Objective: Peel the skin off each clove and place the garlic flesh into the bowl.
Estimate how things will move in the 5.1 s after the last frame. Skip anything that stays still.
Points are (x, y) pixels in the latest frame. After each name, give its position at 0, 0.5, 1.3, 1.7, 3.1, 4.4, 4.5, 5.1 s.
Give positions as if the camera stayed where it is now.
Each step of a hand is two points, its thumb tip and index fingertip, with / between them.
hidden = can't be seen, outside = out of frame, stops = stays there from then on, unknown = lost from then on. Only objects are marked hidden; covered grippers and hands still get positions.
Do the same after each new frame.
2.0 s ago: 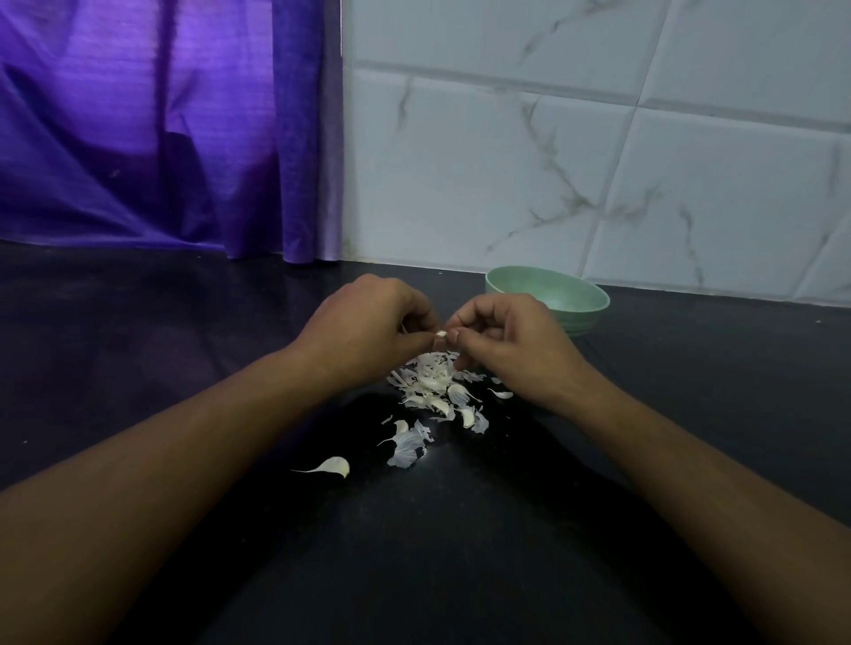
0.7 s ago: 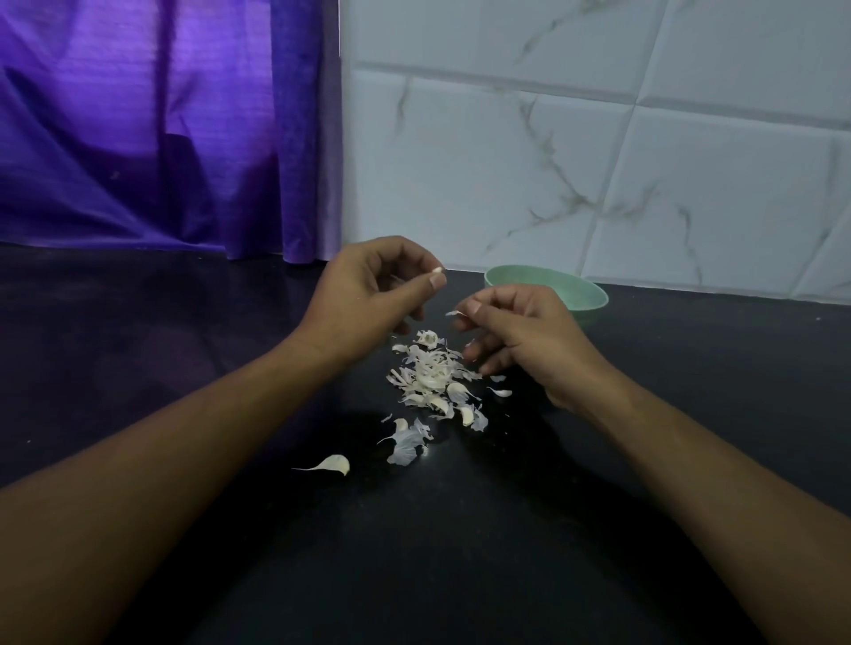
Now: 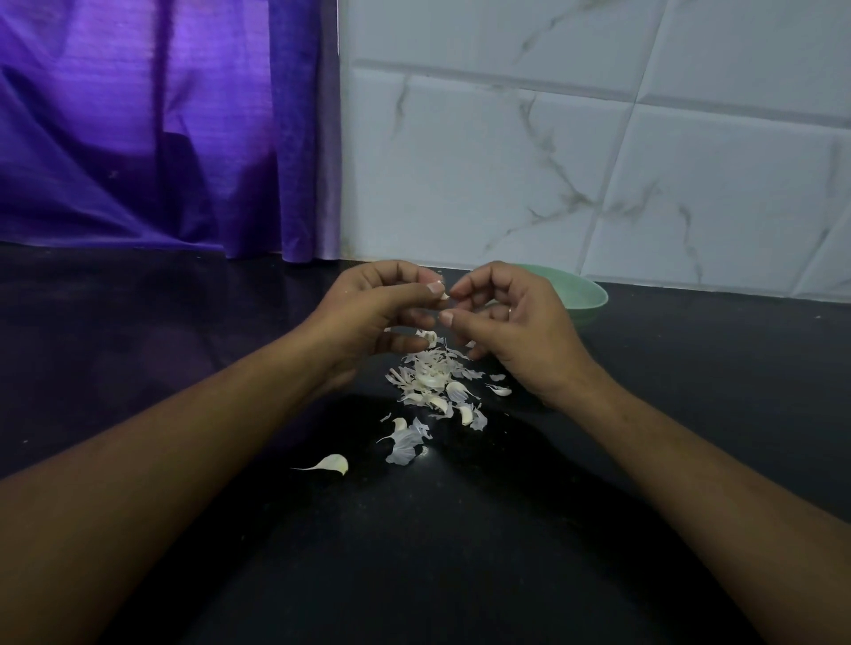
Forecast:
small garlic clove: (444, 295) (449, 296) (454, 292) (452, 298) (460, 286) (449, 314) stops
left hand: (442, 291)/(442, 287) (449, 295)/(450, 300) (449, 292)/(449, 297) (444, 297)/(443, 305) (431, 313)/(430, 326) (440, 309)/(438, 319) (437, 310)/(436, 320) (435, 312)/(433, 325)
right hand: (444, 317)/(457, 300) (451, 306)/(456, 302) (456, 304)/(452, 294) (458, 306)/(454, 292) (465, 293)/(456, 286) (456, 316)/(456, 310) stops

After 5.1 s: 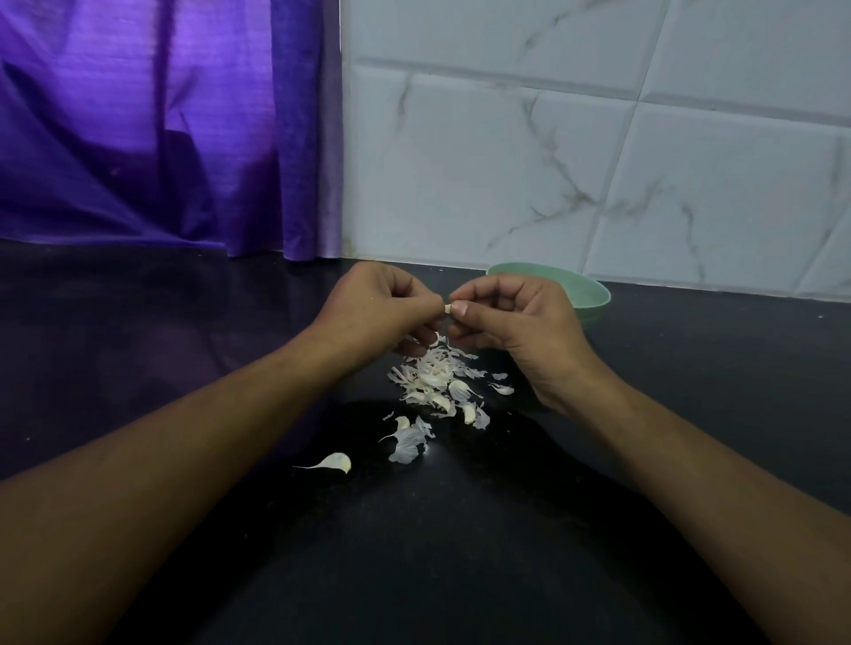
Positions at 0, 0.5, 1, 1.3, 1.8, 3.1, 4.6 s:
left hand: (438, 311)/(435, 323) (449, 297)/(445, 312) (442, 308)/(441, 315) stops

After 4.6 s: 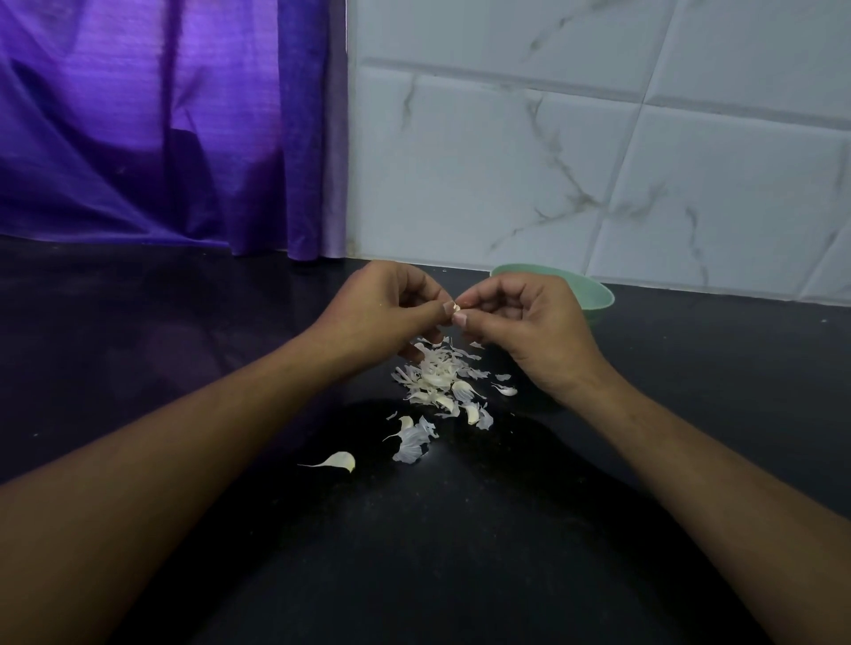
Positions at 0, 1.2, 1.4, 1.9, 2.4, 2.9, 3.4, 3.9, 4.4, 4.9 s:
right hand: (458, 320)/(461, 307) (463, 309)/(464, 300) (460, 312)/(460, 306) (459, 322)/(463, 314) (465, 308)/(466, 300) (463, 314)/(462, 299) (457, 314)/(457, 302) (463, 309)/(459, 300) (468, 307)/(471, 293) (466, 306)/(462, 300)

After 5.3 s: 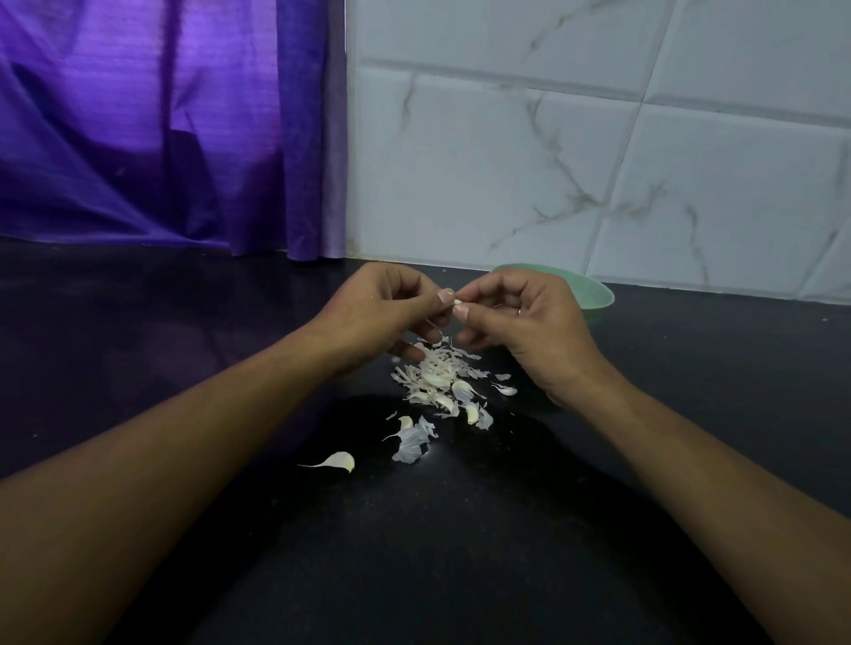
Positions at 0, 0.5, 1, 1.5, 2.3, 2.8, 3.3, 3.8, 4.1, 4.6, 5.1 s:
small garlic clove: (457, 302) (506, 257) hidden hidden hidden hidden hidden hidden hidden hidden hidden
garlic clove with a long thin tip: (339, 460) (339, 460) (339, 460) (339, 460) (351, 439) (351, 447) (430, 318) (448, 310) (447, 318) stops
left hand: (449, 295)/(440, 318) (441, 299)/(447, 304) (450, 309)/(424, 306) (404, 296)/(420, 313) (417, 299)/(414, 305) (416, 297)/(414, 304) (421, 288)/(427, 307) (444, 310)/(440, 319) (440, 317)/(434, 321) (440, 328)/(444, 329) (451, 323)/(445, 321)
right hand: (459, 312)/(461, 301) (506, 268)/(514, 260) (566, 266)/(557, 269) (410, 365)/(412, 361) (369, 432)/(369, 430) (356, 449)/(344, 434) (433, 326)/(431, 327) (454, 320)/(447, 314) (453, 320)/(452, 325) (452, 338)/(447, 336) (453, 330)/(452, 336)

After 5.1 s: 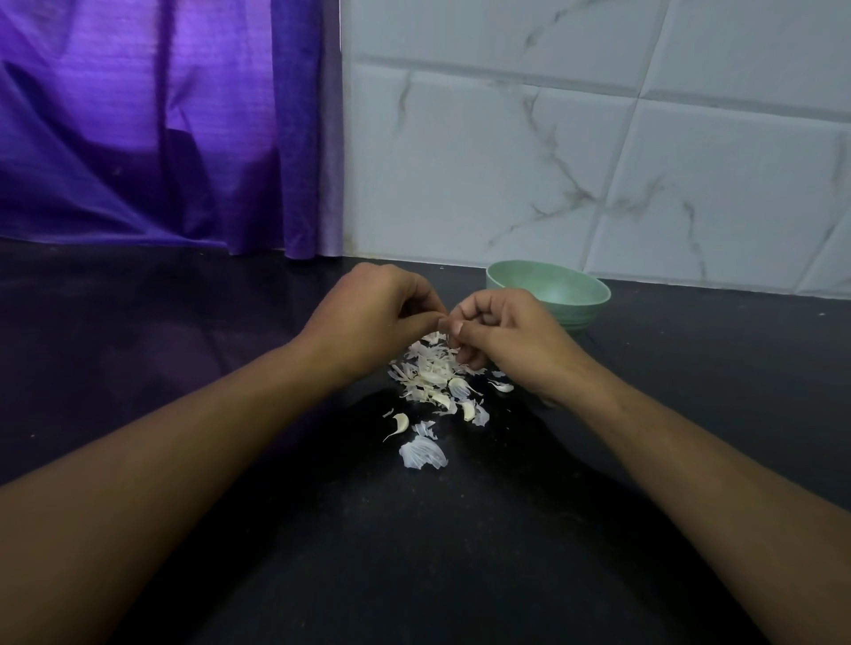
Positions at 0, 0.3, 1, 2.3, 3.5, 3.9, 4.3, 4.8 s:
garlic clove with a long thin tip: (445, 322) (458, 306) (461, 289) (450, 294) (449, 300) (451, 295) stops
left hand: (447, 320)/(442, 318) (457, 296)/(457, 299) (446, 275)/(445, 269) (449, 301)/(447, 304) (447, 291)/(445, 304) (447, 286)/(443, 300) (448, 297)/(444, 296) (449, 293)/(443, 302)
right hand: (449, 328)/(449, 333) (454, 319)/(450, 319) (459, 300)/(458, 298) (453, 307)/(448, 297) (451, 311)/(447, 294) (452, 305)/(447, 288) (454, 307)/(456, 287) (454, 305)/(452, 283)

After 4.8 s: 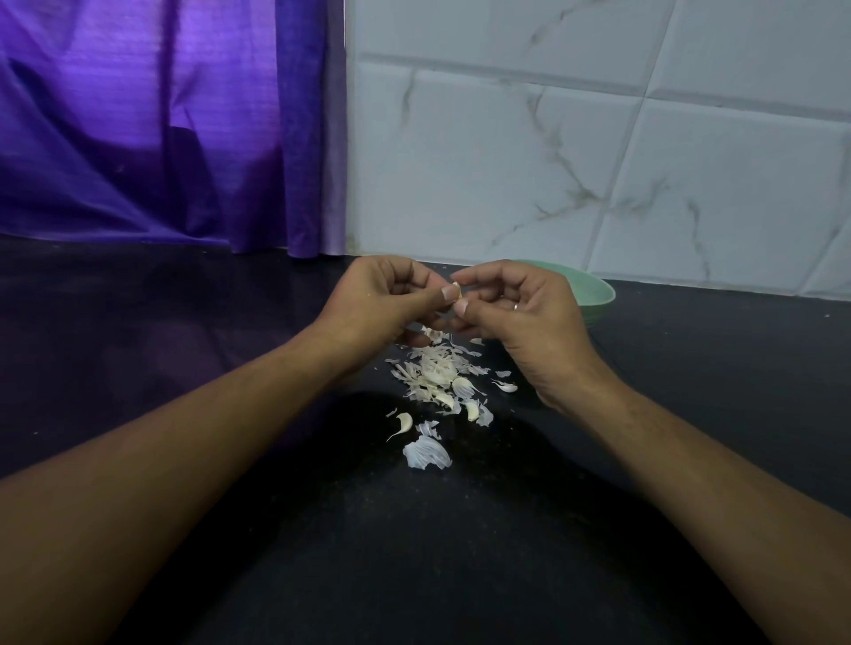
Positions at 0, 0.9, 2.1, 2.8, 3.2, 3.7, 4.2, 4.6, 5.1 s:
garlic clove with a long thin tip: (459, 290) (456, 301) (457, 294) (463, 302) (461, 302) (457, 310) (451, 308) (446, 307) (457, 297)
left hand: (453, 293)/(447, 301) (453, 296)/(449, 309) (449, 290)/(446, 297) (456, 302)/(450, 310) (445, 311)/(446, 298) (450, 309)/(453, 311) (442, 312)/(440, 326) (438, 307)/(443, 317) (457, 310)/(450, 315)
right hand: (458, 305)/(456, 282) (459, 304)/(455, 301) (458, 301)/(455, 297) (462, 306)/(463, 307) (459, 307)/(465, 303) (457, 306)/(462, 310) (456, 304)/(456, 307) stops

